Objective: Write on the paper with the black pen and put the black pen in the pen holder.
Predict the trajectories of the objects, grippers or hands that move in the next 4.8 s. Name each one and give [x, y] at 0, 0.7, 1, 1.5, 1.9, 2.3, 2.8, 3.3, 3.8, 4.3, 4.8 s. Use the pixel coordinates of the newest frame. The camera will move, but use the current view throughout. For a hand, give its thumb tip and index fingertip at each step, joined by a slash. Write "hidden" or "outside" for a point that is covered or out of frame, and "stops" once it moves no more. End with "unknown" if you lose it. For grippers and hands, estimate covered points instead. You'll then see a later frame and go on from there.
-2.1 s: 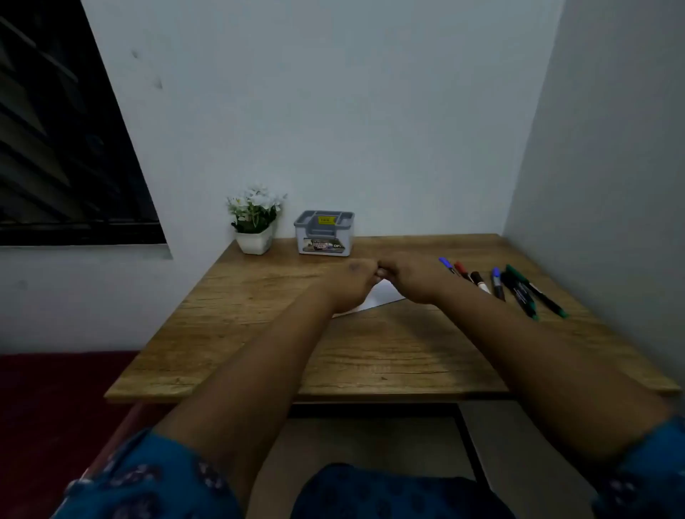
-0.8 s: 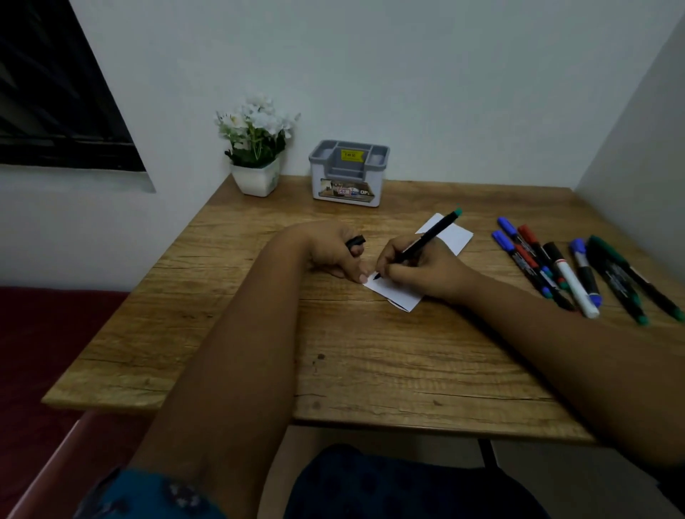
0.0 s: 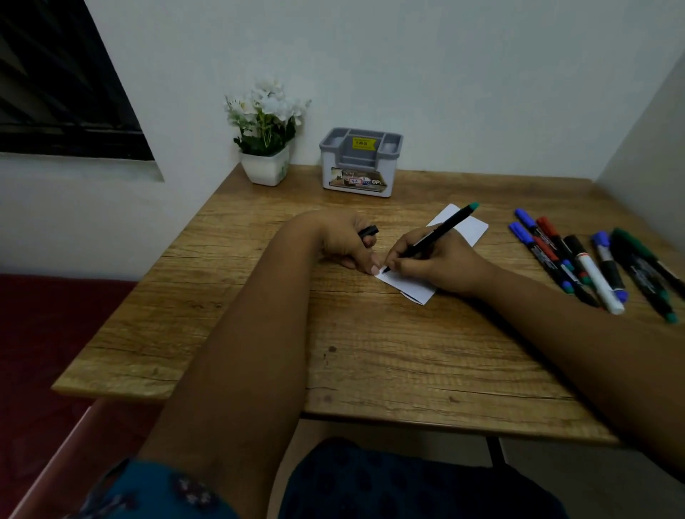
black pen: [433, 237] [436, 232] [435, 233] [436, 232] [437, 231] [438, 231] [443, 229] [451, 219] [458, 195] [447, 199] [438, 202]
left hand: [375, 271]/[367, 239] [377, 270]/[371, 241] [377, 270]/[370, 241] [377, 271]/[368, 242] [381, 267]/[372, 237] [381, 266]/[372, 237] [379, 266]/[372, 237] [379, 266]/[372, 239] [386, 242]/[381, 228] [388, 239]/[384, 231] [416, 207]/[415, 201]
right hand: [393, 263]/[390, 262] [398, 262]/[392, 264] [395, 265]/[390, 264] [397, 262]/[392, 263] [397, 258]/[394, 259] [397, 258]/[394, 258] [403, 255]/[399, 255] [406, 242]/[404, 244] [447, 187]/[431, 195] [434, 193]/[424, 201] [441, 187]/[436, 197]

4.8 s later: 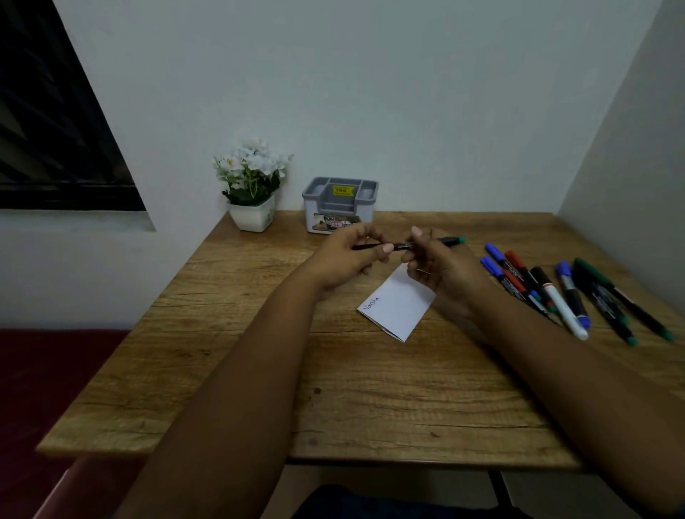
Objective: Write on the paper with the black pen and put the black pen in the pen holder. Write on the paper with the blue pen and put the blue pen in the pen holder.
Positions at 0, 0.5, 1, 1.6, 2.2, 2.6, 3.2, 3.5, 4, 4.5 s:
black pen: [409, 245] [403, 248] [391, 256] [366, 185] [376, 190] [319, 142] [311, 174] [315, 180] stops
blue pen: [508, 285] [508, 285] [508, 285] [508, 285] [508, 285] [508, 285] [508, 285] [508, 285] [508, 285] [489, 277]
left hand: [391, 250]/[389, 244] [391, 248]/[384, 243] [385, 253]/[376, 251] [325, 217]/[290, 202] [320, 218]/[304, 204] [316, 218]/[301, 201] [316, 220]/[304, 201] [316, 215]/[292, 195] [425, 224]/[418, 233] [409, 244]/[402, 233]
right hand: [411, 232]/[408, 240] [416, 232]/[413, 260] [395, 250]/[397, 254] [368, 198]/[370, 193] [376, 190]/[380, 192] [321, 148]/[330, 113] [319, 172]/[310, 138] [356, 170]/[342, 133] [509, 247]/[504, 246] [476, 269]/[479, 274]

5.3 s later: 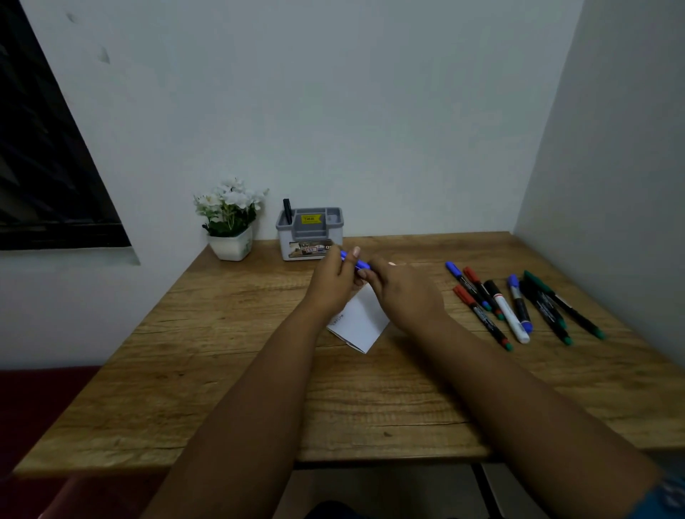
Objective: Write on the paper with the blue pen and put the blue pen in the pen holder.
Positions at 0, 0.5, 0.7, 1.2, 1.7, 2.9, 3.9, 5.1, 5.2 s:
blue pen: [364, 266] [397, 260] [373, 258] [387, 283] [387, 280] [389, 280] [391, 279] [407, 248] [394, 255]
left hand: [353, 248]/[352, 263] [339, 289]/[335, 288] [348, 307]/[345, 301] [344, 314]/[350, 303] [343, 315]/[349, 305] [346, 312]/[349, 303] [350, 309]/[351, 302] [350, 304]/[343, 292] [347, 297]/[342, 287]
right hand: [365, 268]/[363, 259] [375, 264]/[370, 266] [355, 281]/[361, 292] [357, 307]/[350, 307] [356, 305]/[352, 306] [359, 302]/[354, 304] [361, 299]/[357, 300] [373, 249]/[379, 255] [381, 244]/[368, 258]

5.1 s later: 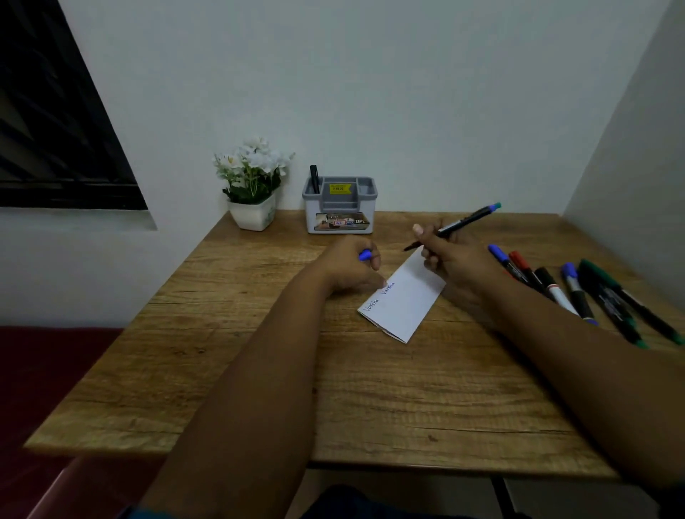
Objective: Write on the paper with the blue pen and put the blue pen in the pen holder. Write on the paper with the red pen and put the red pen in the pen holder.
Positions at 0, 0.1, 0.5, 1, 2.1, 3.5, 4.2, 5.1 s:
blue pen: [454, 227] [438, 233] [424, 241] [426, 244] [357, 234] [369, 173] stops
red pen: [516, 286] [516, 286] [516, 286] [516, 286] [516, 286] hidden [527, 303] [462, 194]
left hand: [385, 286]/[378, 272] [382, 278]/[378, 267] [386, 276]/[381, 266] [350, 220]/[363, 213] [336, 192]/[347, 198] [352, 207]/[345, 197] [403, 239]/[400, 242] [352, 248]/[357, 244]
right hand: [416, 226]/[422, 233] [425, 220]/[409, 235] [413, 232]/[403, 244] [408, 241]/[409, 239] [360, 239]/[356, 224] [410, 161]/[393, 144] [480, 273]/[486, 272] [453, 197]/[430, 204]

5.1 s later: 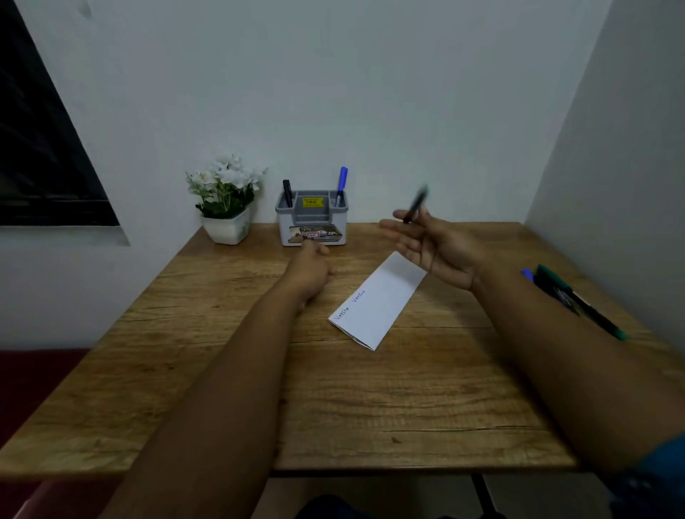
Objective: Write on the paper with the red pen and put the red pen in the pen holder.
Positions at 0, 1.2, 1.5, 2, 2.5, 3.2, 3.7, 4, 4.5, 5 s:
red pen: [413, 209] [397, 260] [396, 259] [399, 254] [398, 253] [399, 253] [398, 253] [398, 254] [401, 251] [422, 234]
left hand: [324, 259]/[329, 256] [357, 293]/[360, 287] [357, 293]/[360, 287] [357, 294]/[360, 287] [356, 294]/[360, 287] [358, 293]/[360, 286] [358, 293]/[364, 284] [358, 293]/[364, 283] [357, 292]/[363, 283] [356, 280]/[360, 275]
right hand: [414, 209]/[394, 216] [370, 281]/[366, 282] [370, 281]/[366, 282] [375, 277]/[370, 278] [373, 276]/[370, 277] [373, 277]/[370, 278] [374, 276]/[372, 276] [375, 275]/[371, 275] [378, 272]/[375, 272] [394, 250]/[393, 248]

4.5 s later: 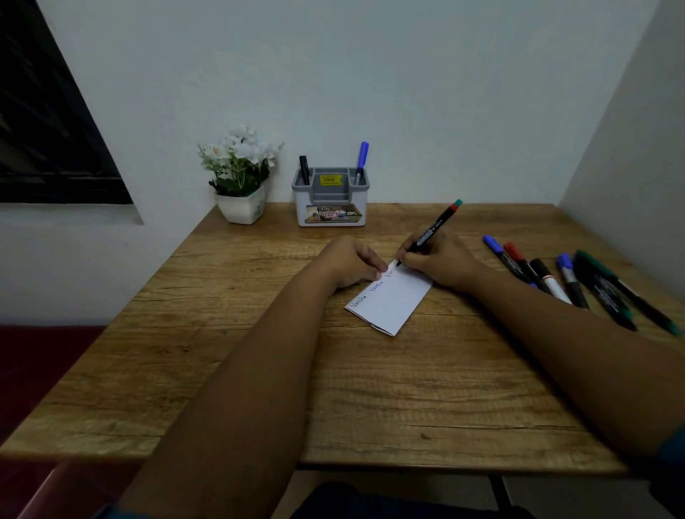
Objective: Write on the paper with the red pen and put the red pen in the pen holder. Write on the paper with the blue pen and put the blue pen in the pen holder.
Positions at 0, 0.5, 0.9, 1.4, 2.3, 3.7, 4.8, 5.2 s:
red pen: [429, 232] [454, 214] [412, 242] [389, 255] [337, 196] [314, 158] stops
blue pen: [508, 261] [508, 261] [508, 261] [508, 261] [508, 261] [508, 261] [477, 236] [468, 229]
left hand: [379, 276]/[385, 266] [378, 264]/[382, 259] [339, 213]/[347, 214] [355, 215]/[356, 215] [298, 180]/[295, 169] [394, 216]/[390, 213] [401, 237]/[396, 252] [389, 267]/[382, 256]
right hand: [401, 255]/[398, 255] [419, 232]/[418, 230] [401, 236]/[380, 234] [378, 256]/[367, 239] [331, 213]/[332, 213] [465, 205]/[456, 200] [401, 246]/[397, 247] [462, 216]/[444, 210]

